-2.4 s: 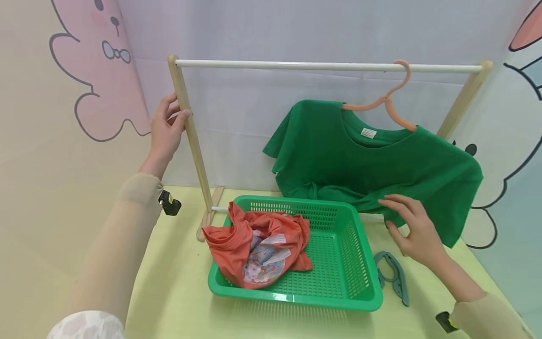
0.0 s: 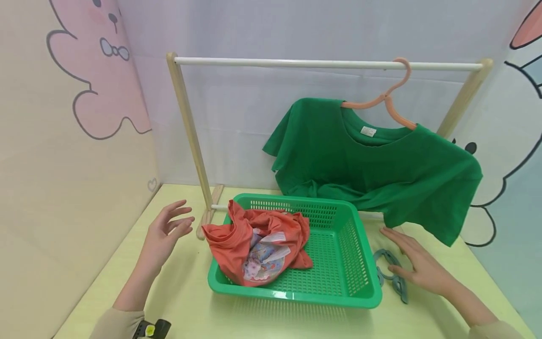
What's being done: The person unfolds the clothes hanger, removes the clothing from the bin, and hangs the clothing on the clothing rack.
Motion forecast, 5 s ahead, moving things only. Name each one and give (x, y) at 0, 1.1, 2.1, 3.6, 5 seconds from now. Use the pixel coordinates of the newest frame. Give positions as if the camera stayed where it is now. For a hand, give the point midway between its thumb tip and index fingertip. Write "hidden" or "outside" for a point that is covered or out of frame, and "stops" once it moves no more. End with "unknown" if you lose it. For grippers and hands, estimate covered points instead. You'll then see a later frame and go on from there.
left hand: (187, 212) (215, 266) stops
right hand: (383, 248) (384, 260) (391, 273) (402, 277) (410, 256)

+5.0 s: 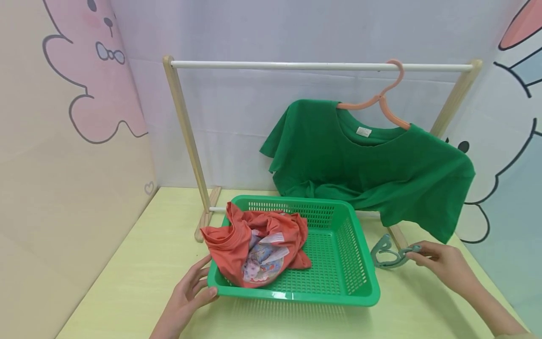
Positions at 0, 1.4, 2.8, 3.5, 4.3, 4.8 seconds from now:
teal folding clothes hanger: (393, 258) (367, 226) (308, 224) (301, 231) (301, 222) (301, 219)
left hand: (213, 270) (214, 270) (280, 197) (289, 197) (263, 187) (265, 199)
right hand: (406, 254) (383, 199) (321, 190) (311, 198) (332, 183) (333, 188)

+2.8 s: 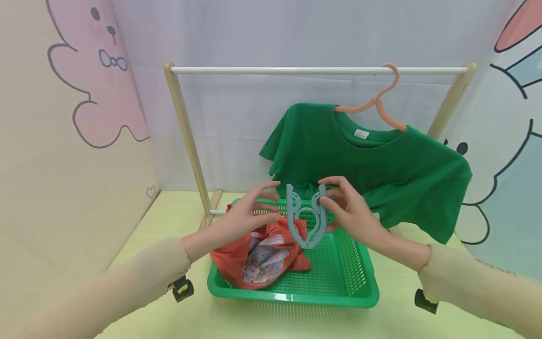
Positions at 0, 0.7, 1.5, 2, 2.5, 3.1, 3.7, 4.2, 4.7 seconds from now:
teal folding clothes hanger: (307, 226) (300, 233) (300, 224) (300, 221) (299, 220) (300, 198) (293, 202) stops
left hand: (279, 200) (288, 200) (262, 189) (264, 202) (264, 201) (268, 217) (273, 222) (277, 213) (277, 211)
right hand: (319, 192) (309, 200) (330, 185) (331, 191) (333, 204) (339, 204) (329, 221) (317, 225) (318, 219)

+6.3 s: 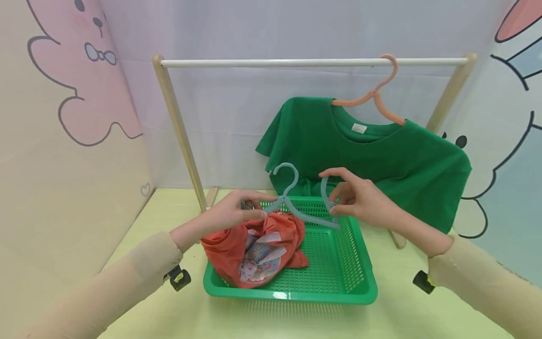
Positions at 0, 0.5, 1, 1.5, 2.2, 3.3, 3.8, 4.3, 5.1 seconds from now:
teal folding clothes hanger: (284, 198) (285, 199) (284, 200) (281, 197) (271, 189) (280, 191) stops
left hand: (271, 208) (271, 210) (268, 210) (266, 208) (257, 200) (267, 202) (263, 205) (249, 209) (247, 209)
right hand: (324, 194) (331, 191) (335, 197) (346, 194) (356, 203) (337, 214) stops

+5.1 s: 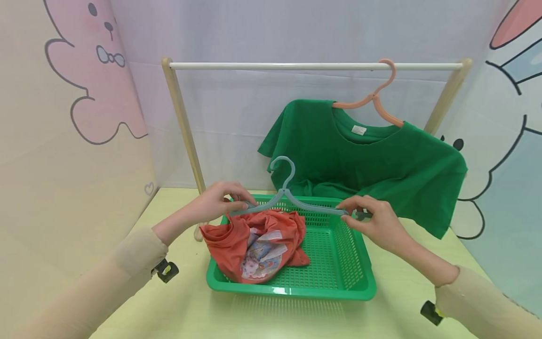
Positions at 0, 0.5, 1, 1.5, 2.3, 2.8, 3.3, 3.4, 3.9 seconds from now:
teal folding clothes hanger: (285, 191) (290, 184) (286, 194) (285, 196) (298, 183) (302, 175) (303, 176) (303, 176) (309, 183)
left hand: (250, 207) (241, 187) (238, 180) (237, 182) (216, 193) (215, 194) (216, 199) (216, 199) (220, 203)
right hand: (341, 213) (344, 209) (344, 213) (344, 214) (356, 205) (358, 203) (355, 205) (354, 204) (343, 208)

